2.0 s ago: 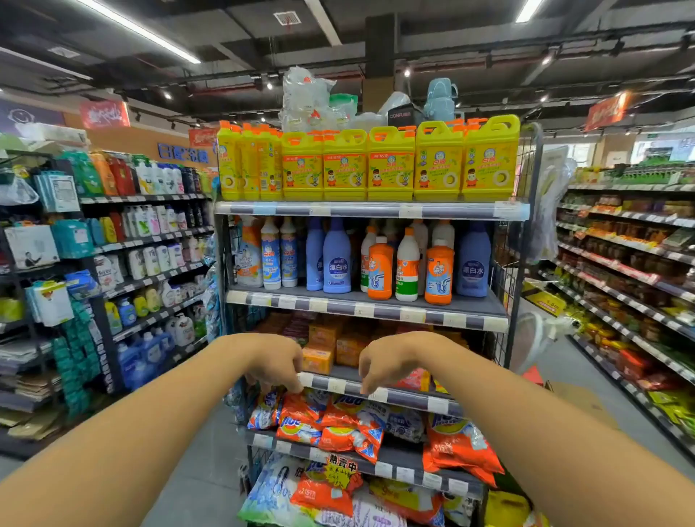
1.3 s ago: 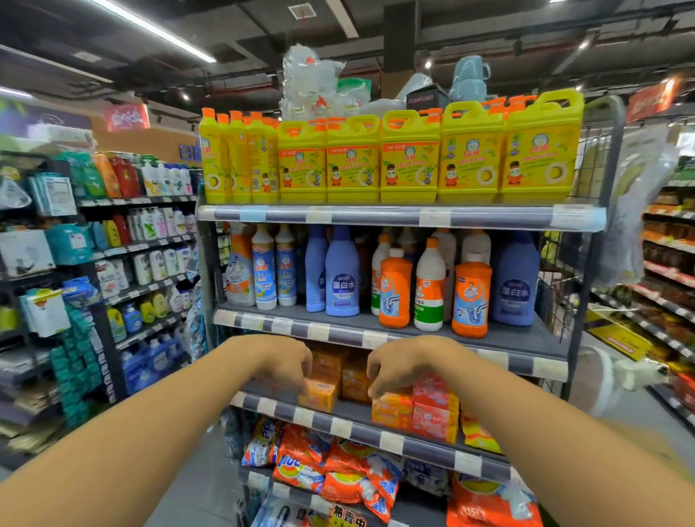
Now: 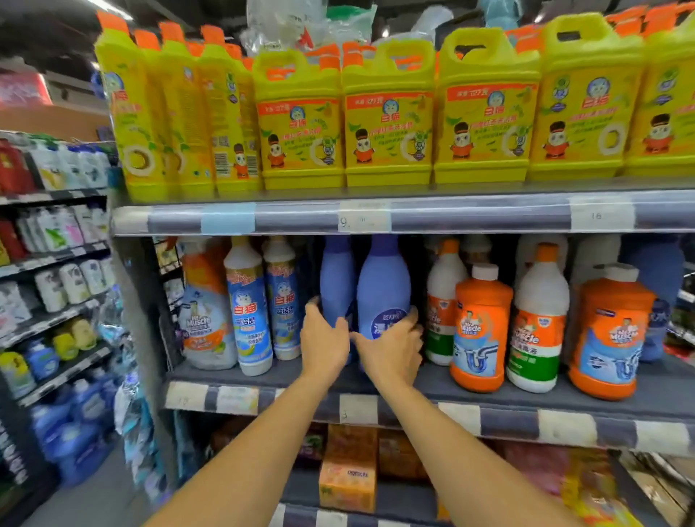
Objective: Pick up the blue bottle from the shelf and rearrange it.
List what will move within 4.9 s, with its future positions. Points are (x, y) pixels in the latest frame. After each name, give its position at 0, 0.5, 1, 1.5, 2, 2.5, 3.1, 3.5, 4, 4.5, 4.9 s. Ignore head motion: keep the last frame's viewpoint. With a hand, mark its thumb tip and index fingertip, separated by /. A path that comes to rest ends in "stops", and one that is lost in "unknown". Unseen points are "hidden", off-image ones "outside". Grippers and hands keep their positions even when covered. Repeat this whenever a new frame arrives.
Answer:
blue bleach bottle: (337, 296) (337, 292) (354, 313) (444, 396) (673, 450) outside outside outside outside outside outside
blue bleach bottle: (383, 299) (384, 301) (432, 336) (629, 407) outside outside (670, 308) (660, 302) stops
left hand: (339, 318)/(321, 301) (355, 326)/(331, 311) (376, 330)/(358, 320) (460, 443)/(434, 411) outside/(629, 468) outside/(670, 452) outside/(672, 447) outside outside outside outside/(677, 331)
right hand: (345, 332)/(413, 307) (355, 333)/(408, 311) (405, 378)/(455, 343) (578, 483)/(634, 397) outside (673, 339)/outside (627, 340)/(692, 322) (694, 380)/outside outside outside outside

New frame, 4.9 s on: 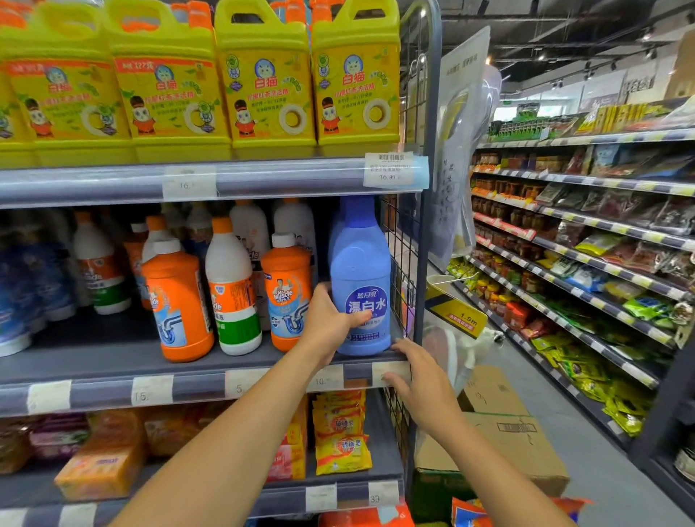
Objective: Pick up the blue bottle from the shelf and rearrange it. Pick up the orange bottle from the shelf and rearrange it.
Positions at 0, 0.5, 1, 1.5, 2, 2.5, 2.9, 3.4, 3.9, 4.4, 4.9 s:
orange drain cleaner bottle: (178, 302) (178, 302) (178, 302) (178, 302) (178, 302) (179, 296) (174, 300) (60, 337) outside outside outside
orange drain cleaner bottle: (288, 293) (288, 293) (288, 293) (288, 293) (288, 293) (289, 292) (291, 293) (202, 319) (39, 325) (77, 295) (127, 284)
left hand: (373, 313)/(345, 286) (370, 332)/(342, 289) (366, 333)/(350, 295) (363, 333)/(337, 301) (227, 330)/(223, 314) (201, 321)/(165, 291) (196, 321)/(164, 295) (94, 370)/(49, 328) outside outside outside
right hand: (385, 372)/(390, 342) (368, 329)/(386, 284) (366, 326)/(370, 290) (375, 323)/(386, 296) (290, 334)/(300, 308) (263, 313)/(304, 283) (266, 312)/(302, 291) (169, 353)/(215, 309) (17, 356)/(53, 319) (54, 313)/(89, 298) (102, 298)/(146, 283)

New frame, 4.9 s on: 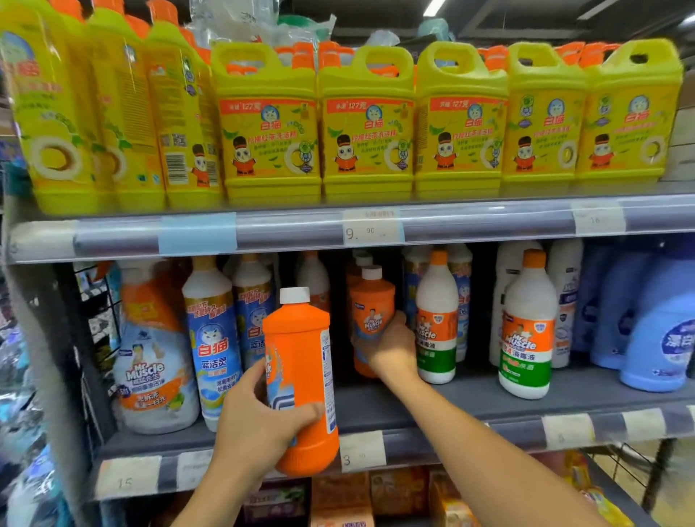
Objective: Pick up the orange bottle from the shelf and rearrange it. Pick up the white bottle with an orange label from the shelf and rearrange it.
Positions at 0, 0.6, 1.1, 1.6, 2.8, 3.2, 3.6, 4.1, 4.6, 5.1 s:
orange drain cleaner bottle: (301, 382) (340, 347) (378, 345) (383, 343) stops
orange drain cleaner bottle: (372, 322) (365, 296) stops
white bottle with orange and green label: (437, 317) (437, 317) (437, 317) (437, 317) (437, 317) (434, 311) (442, 320) (477, 347) (373, 459) (237, 470)
white bottle with orange and green label: (528, 325) (528, 325) (528, 325) (528, 325) (528, 325) (524, 322) (529, 325) (582, 337) (500, 429) (324, 397)
left hand: (322, 410)/(292, 364) (354, 378)/(336, 339) (404, 369)/(367, 337) (408, 387)/(375, 358) (488, 372)/(472, 337) (457, 352)/(408, 319) (471, 352)/(433, 330) (528, 400)/(472, 356) (423, 524)/(376, 474) outside/(246, 482)
right hand: (351, 337)/(383, 320) (400, 392)/(414, 360) (439, 427)/(438, 393) (440, 430)/(439, 392) (529, 353)/(554, 329) (498, 352)/(531, 334) (503, 353)/(533, 335) (553, 391)/(566, 343) (482, 496)/(470, 428) (297, 429)/(322, 395)

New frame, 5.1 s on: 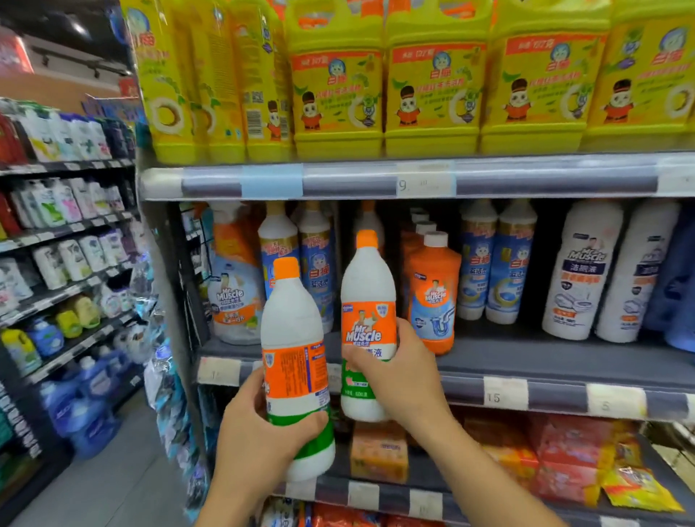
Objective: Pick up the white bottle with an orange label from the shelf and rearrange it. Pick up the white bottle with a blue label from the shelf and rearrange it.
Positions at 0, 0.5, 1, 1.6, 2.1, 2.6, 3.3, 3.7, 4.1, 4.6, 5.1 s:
white bottle with orange and green label: (296, 369) (284, 353) (281, 355) (341, 303) (366, 283) (368, 283) stops
white bottle with orange and green label: (368, 326) (369, 272) (370, 266) (370, 242) stops
white bottle with blue label and yellow cap: (278, 250) (278, 250) (278, 250) (278, 250) (278, 250) (278, 250) (278, 250) (282, 271) (284, 271) (277, 276) (256, 282)
left hand: (325, 425)/(303, 380) (307, 407)/(292, 358) (302, 410)/(287, 357) (362, 337)/(346, 310) (389, 323)/(362, 292) (388, 327)/(364, 297) (311, 317)/(292, 303) (312, 312)/(264, 292) (309, 310)/(264, 291) (304, 309)/(272, 286) (294, 318)/(263, 297)
right hand: (344, 350)/(367, 328) (347, 291)/(381, 276) (349, 285)/(383, 270) (417, 332)/(412, 321) (502, 390)/(515, 366) (498, 393)/(516, 374) (421, 361)/(422, 340) (311, 298)/(324, 276) (317, 279)/(318, 270) (290, 284)/(315, 273) (292, 293)/(319, 273)

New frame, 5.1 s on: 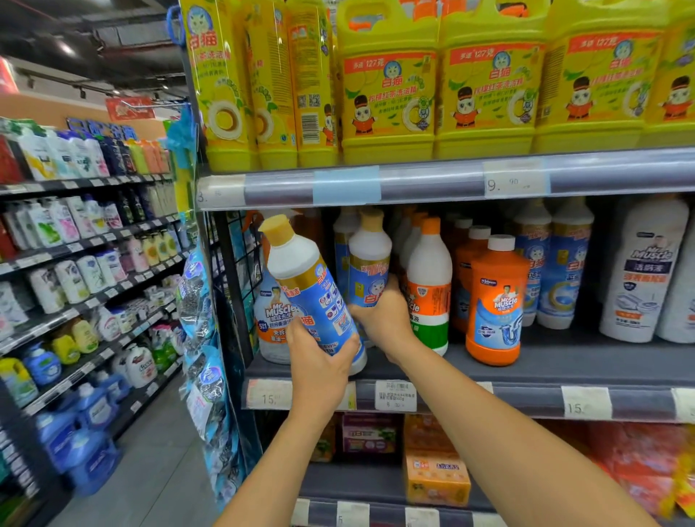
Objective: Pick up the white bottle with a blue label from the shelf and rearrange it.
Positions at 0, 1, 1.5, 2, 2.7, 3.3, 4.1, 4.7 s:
white bottle with blue label and yellow cap: (313, 296) (464, 396) (636, 416) (619, 338) (564, 284) (542, 273) (529, 276) (529, 276)
white bottle with blue label and yellow cap: (369, 274) (616, 397) outside outside (606, 282) (592, 276) (579, 275) (578, 274)
left hand: (356, 333)/(322, 311) (504, 468)/(468, 410) (669, 451)/(632, 416) (656, 360)/(621, 345) (599, 304)/(568, 293) (571, 310)/(540, 286) (561, 336)/(522, 311) (566, 338)/(521, 319)
right hand: (344, 306)/(368, 284) (591, 429)/(586, 388) outside (683, 321)/(670, 326) (602, 285)/(597, 278) (582, 293)/(589, 274) (575, 334)/(583, 304) (582, 338)/(591, 316)

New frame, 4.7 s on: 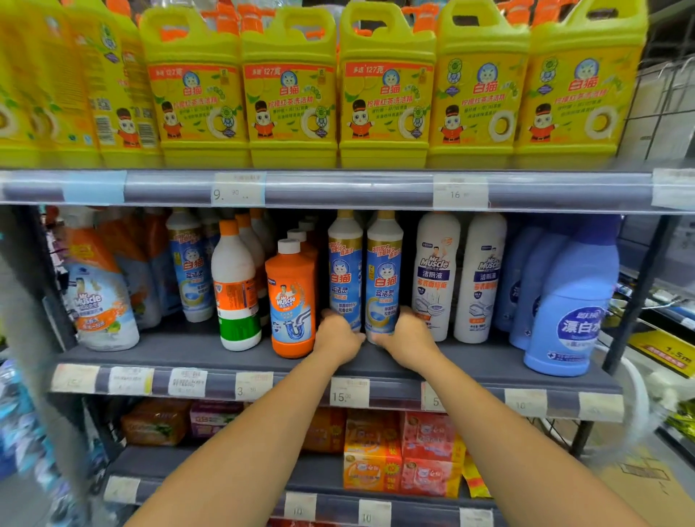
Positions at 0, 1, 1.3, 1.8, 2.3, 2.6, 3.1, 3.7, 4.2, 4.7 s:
white bottle with blue label and yellow cap: (190, 266) (190, 266) (190, 266) (192, 261) (195, 264) (173, 282) (107, 308) (57, 394) (30, 404) (26, 388)
white bottle with blue label and yellow cap: (212, 247) (212, 247) (212, 247) (212, 247) (212, 247) (212, 247) (212, 247) (212, 247) (207, 246) (167, 263)
left hand: (364, 335)/(336, 316) (178, 382)/(170, 355) (186, 328)/(170, 304) (211, 296)/(177, 280) (209, 296)/(181, 284) (193, 305)/(168, 297) (123, 352)/(103, 332) (77, 440)/(62, 409) (46, 458)/(42, 409) (46, 438)/(33, 407)
right hand: (371, 335)/(392, 316) (221, 394)/(227, 369) (198, 379)/(202, 348) (173, 371)/(185, 345) (169, 366)/(185, 328) (159, 355)/(180, 313) (159, 331)/(180, 298) (174, 279)/(214, 271) (190, 271)/(225, 263) (149, 267)/(171, 273)

